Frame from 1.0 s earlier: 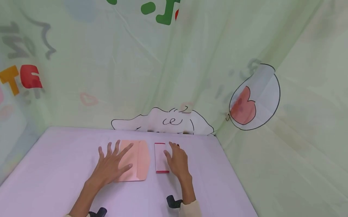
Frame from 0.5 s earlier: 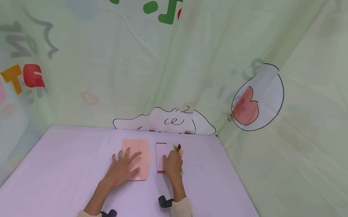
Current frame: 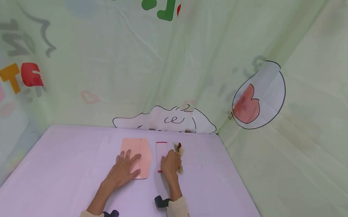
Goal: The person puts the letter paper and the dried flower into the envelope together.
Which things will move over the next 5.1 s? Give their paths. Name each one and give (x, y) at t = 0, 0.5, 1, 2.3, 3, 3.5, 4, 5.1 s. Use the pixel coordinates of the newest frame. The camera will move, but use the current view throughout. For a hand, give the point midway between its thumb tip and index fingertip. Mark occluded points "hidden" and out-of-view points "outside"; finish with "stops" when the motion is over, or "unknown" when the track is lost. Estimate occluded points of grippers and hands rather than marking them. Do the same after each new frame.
white letter paper with red edges: (162, 157) (161, 157) (161, 156) (147, 156) (144, 156) (143, 156) (142, 156) (140, 157)
right hand: (174, 155) (175, 154) (175, 153) (161, 153) (159, 153) (157, 153) (155, 153) (150, 154)

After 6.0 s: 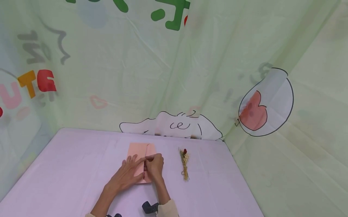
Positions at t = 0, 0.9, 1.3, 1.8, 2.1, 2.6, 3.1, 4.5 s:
small dried flower bouquet: (185, 163) (185, 163) (185, 163) (185, 163) (185, 163) (185, 162) (184, 162) (171, 159)
right hand: (154, 158) (157, 159) (175, 155) (193, 157) (194, 160) (194, 160) (193, 159) (180, 155)

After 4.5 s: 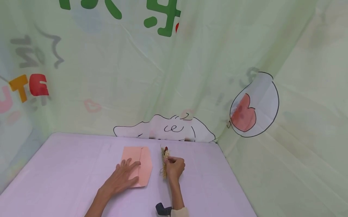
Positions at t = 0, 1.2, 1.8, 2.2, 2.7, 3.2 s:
small dried flower bouquet: (165, 162) (156, 162) (149, 164) (147, 164) (144, 165) (141, 165)
right hand: (174, 157) (165, 157) (158, 159) (156, 160) (153, 162) (148, 162)

